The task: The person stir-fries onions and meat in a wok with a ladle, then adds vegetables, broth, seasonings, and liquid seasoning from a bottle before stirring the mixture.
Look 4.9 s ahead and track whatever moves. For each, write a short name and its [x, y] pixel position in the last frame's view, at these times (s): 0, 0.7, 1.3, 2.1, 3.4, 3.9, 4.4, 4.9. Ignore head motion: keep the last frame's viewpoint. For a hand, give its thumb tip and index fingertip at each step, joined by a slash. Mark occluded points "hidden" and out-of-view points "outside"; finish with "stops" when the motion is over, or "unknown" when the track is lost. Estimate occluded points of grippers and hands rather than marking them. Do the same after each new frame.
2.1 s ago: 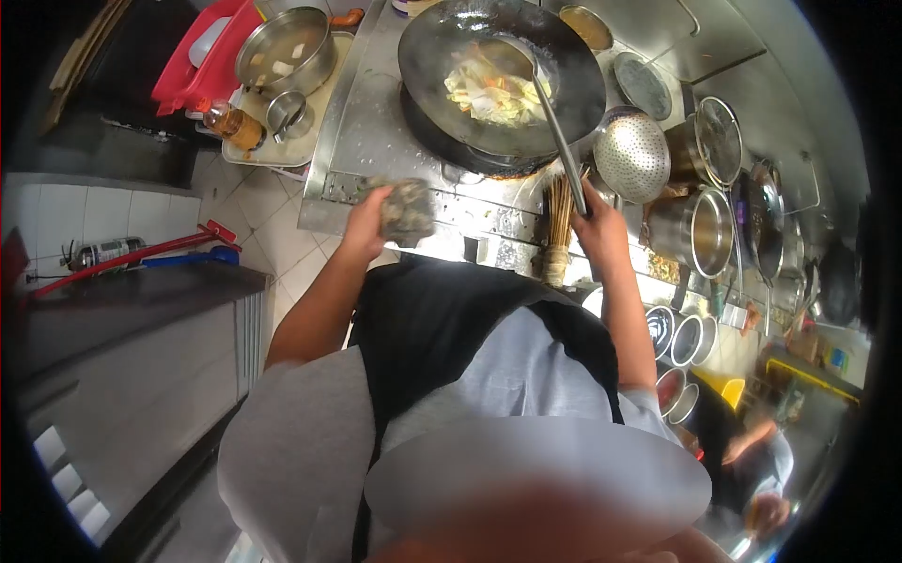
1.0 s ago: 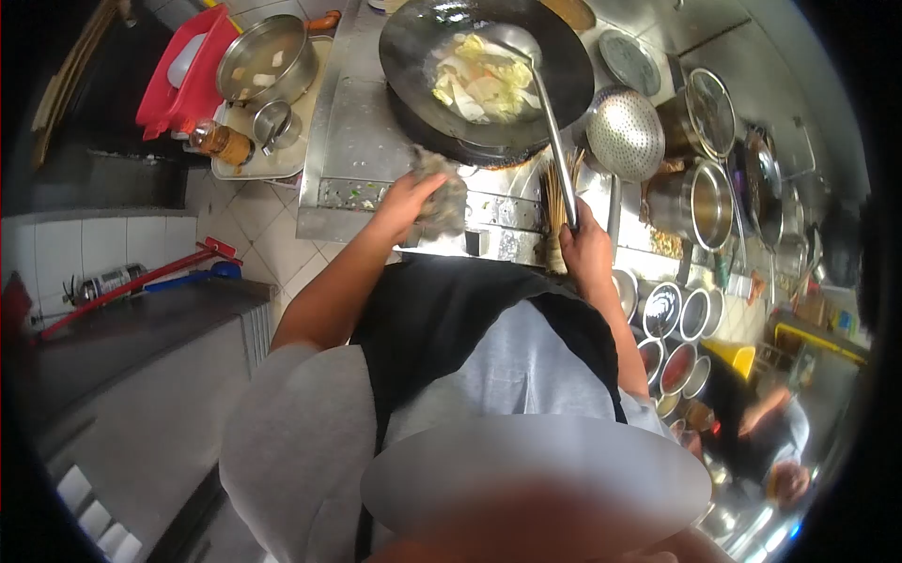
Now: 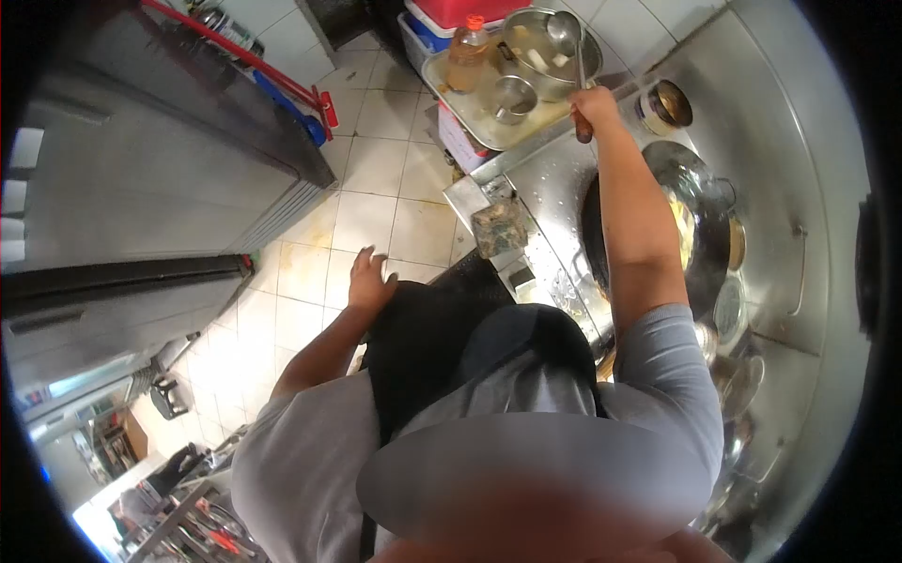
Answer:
long steel ladle with wooden handle: [579, 63] [643, 134] [692, 308] [672, 307] [676, 318] [703, 287] [670, 317] [751, 362]
grey-brown cloth rag: [499, 228] [499, 228] [498, 229] [638, 278] [515, 260] stops
black wok: [684, 229] [684, 229] [684, 229] [676, 249] [673, 236] stops
left hand: [395, 270]/[387, 250] [435, 235]/[435, 220] [487, 225]/[485, 201] [643, 268]/[642, 268] [488, 263]/[517, 240] [483, 274]/[518, 246] [484, 272]/[520, 248] [491, 271]/[528, 250]
right hand: [567, 91]/[572, 98] [662, 157]/[641, 152] [676, 343]/[670, 342] [643, 386]/[662, 363] [635, 361]/[642, 361] [676, 322]/[679, 320] [621, 372]/[641, 365] [731, 363]/[729, 362]

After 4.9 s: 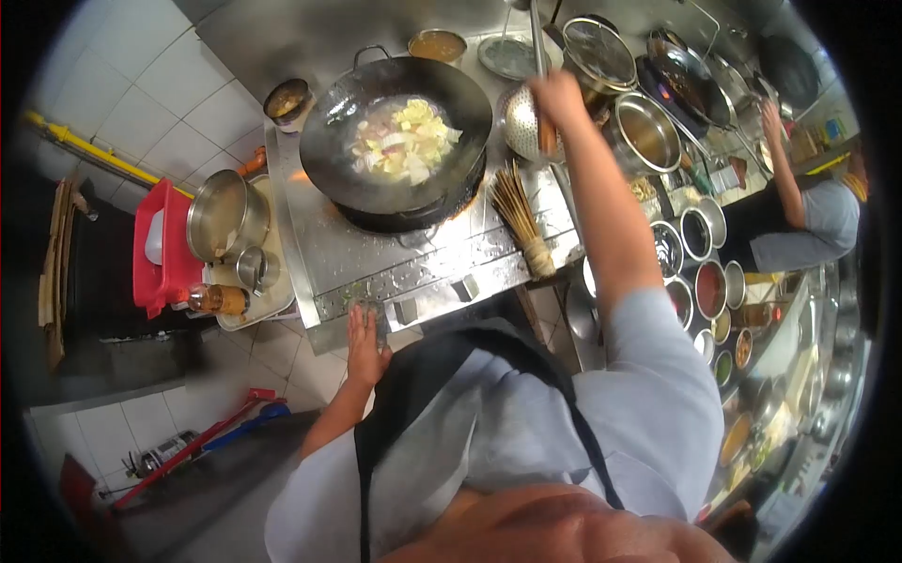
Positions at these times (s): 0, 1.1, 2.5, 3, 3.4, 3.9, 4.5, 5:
long steel ladle with wooden handle: [538, 53] [702, 300] [654, 239] [611, 220] [683, 323] [689, 341] [702, 337] [481, 200]
left hand: [385, 340]/[370, 305] [523, 328]/[532, 317] [515, 329]/[519, 317] [475, 332]/[476, 320] [540, 334]/[545, 322] [556, 340]/[560, 331] [527, 330]/[534, 319] [441, 317]/[444, 305]
right hand: [533, 85]/[535, 84] [678, 340]/[691, 327] [660, 309]/[654, 286] [625, 262]/[603, 238] [665, 374]/[667, 352] [677, 383]/[674, 370] [695, 387]/[685, 358] [511, 247]/[501, 232]

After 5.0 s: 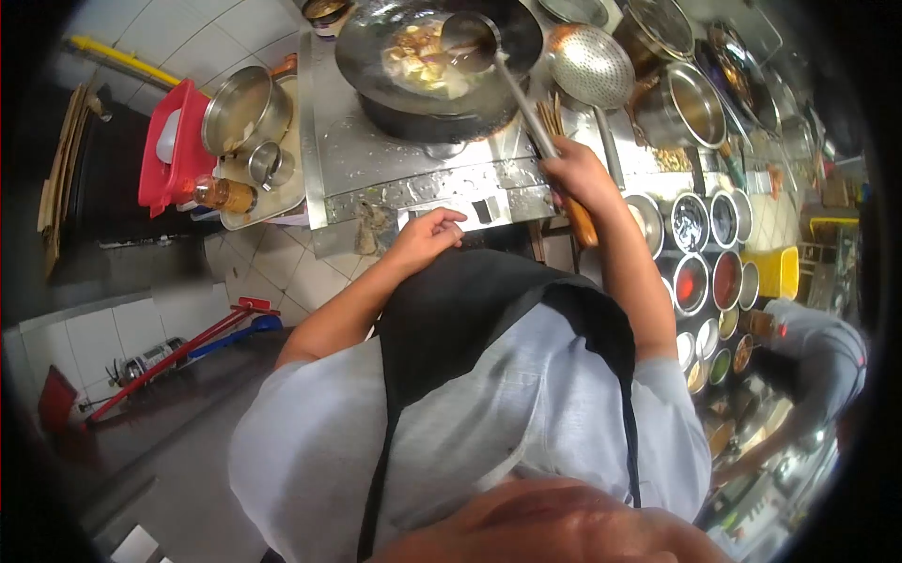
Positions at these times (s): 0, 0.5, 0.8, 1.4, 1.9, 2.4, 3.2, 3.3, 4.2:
long steel ladle with wooden handle: [524, 110] [479, 86] [491, 89] [488, 58] [504, 74] [499, 54] [523, 46] [521, 55] [623, 273]
left hand: [459, 229]/[464, 218] [366, 225]/[367, 214] [417, 209]/[416, 199] [474, 123]/[480, 110] [449, 203]/[450, 197] [428, 221]/[427, 213] [412, 222]/[415, 214] [425, 213]/[430, 200] [552, 361]/[554, 335]
right hand: [549, 163]/[540, 148] [503, 131]/[502, 112] [525, 133]/[516, 109] [541, 102]/[528, 69] [570, 137]/[551, 101] [533, 111]/[527, 77] [556, 115]/[554, 80] [544, 118]/[551, 91] [709, 377]/[703, 381]

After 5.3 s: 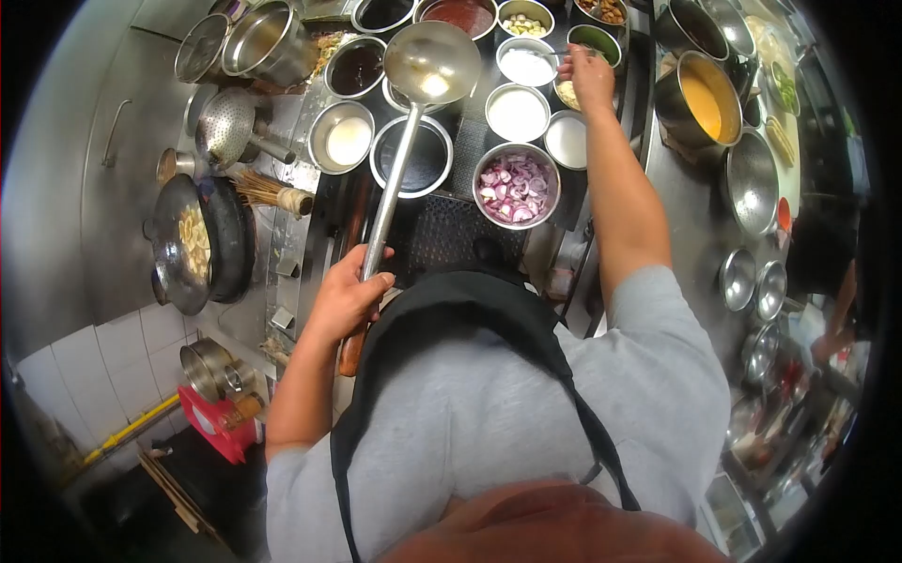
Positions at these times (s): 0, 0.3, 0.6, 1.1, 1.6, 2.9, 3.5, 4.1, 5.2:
long steel ladle with wooden handle: [397, 172] [404, 161] [432, 151] [462, 157] [499, 154] [472, 173] [480, 180] [477, 171] [411, 180]
small metal spoon: [552, 53] [555, 61] [552, 42] [603, 102] [603, 75] [612, 147] [609, 144] [614, 135] [585, 100]
left hand: [391, 274]/[389, 253] [395, 264]/[392, 243] [422, 235]/[418, 217] [439, 248]/[436, 228] [474, 226]/[470, 210] [439, 255]/[433, 231] [443, 256]/[439, 232] [440, 256]/[435, 230] [397, 267]/[398, 246]
right hand: [575, 43]/[566, 46] [581, 52]/[570, 56] [599, 45]/[587, 39] [621, 96]/[608, 95] [636, 81]/[625, 75] [642, 148]/[628, 143] [639, 149]/[622, 145] [649, 143]/[635, 137] [602, 94]/[585, 89]

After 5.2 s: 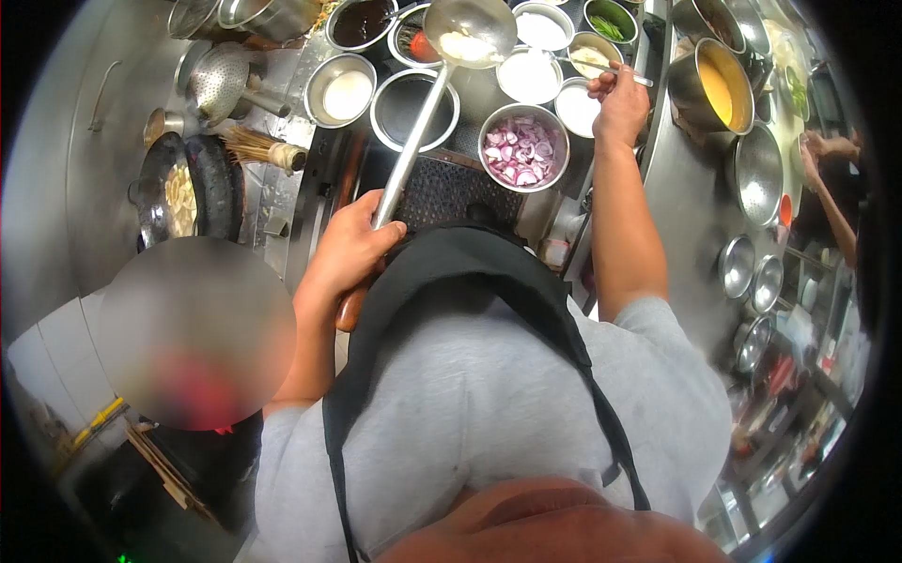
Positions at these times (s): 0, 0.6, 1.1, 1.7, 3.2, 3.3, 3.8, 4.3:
long steel ladle with wooden handle: [419, 129] [304, 149] [173, 217] [172, 243] [171, 199] [172, 196] [161, 225] [169, 219]
seasoning bottle with red cap: hidden hidden [191, 396] [184, 395] [162, 364] [150, 338] [136, 297] [134, 291]
left hand: [400, 222]/[400, 200] [327, 223]/[332, 200] [203, 208]/[203, 206] [196, 375]/[196, 384] [179, 353]/[170, 367] [174, 334]/[159, 343] [147, 284]/[141, 273] [142, 275]/[141, 266]
right hand: [621, 64]/[603, 57] [583, 83]/[582, 59] [238, 231]/[233, 192] [185, 246]/[193, 243] [202, 178]/[189, 171] [207, 179]/[195, 170] [182, 212]/[186, 212] [187, 206]/[195, 209]

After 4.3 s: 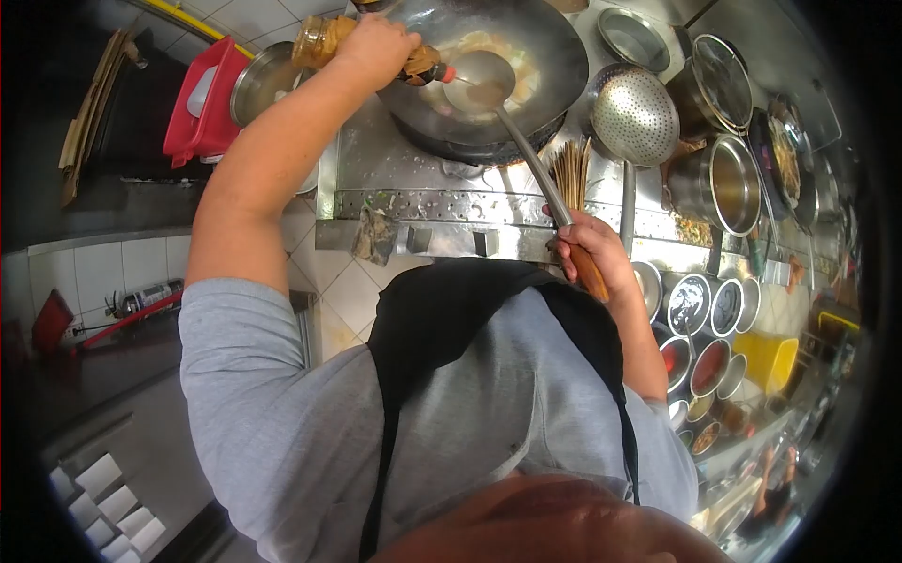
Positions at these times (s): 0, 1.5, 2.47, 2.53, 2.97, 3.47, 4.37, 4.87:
long steel ladle with wooden handle: [526, 149] [514, 106] [530, 92] [536, 98] [531, 109] [603, 432] [581, 474] [587, 474]
seasoning bottle with red cap: [369, 52] [347, 72] [225, 165] [228, 162] [241, 157] stops
left hand: [390, 49]/[404, 40] [361, 83]/[351, 52] [235, 148]/[213, 167] [239, 145]/[218, 166] [248, 162]/[234, 181] [373, 301]/[376, 294] [399, 302]/[398, 288] [382, 283]/[380, 281]
right hand: [566, 225]/[549, 212] [529, 204]/[535, 182] [541, 179]/[557, 149] [546, 181]/[563, 152] [516, 181]/[531, 177] [536, 475]/[557, 461] [522, 503]/[542, 492] [519, 503]/[539, 494]

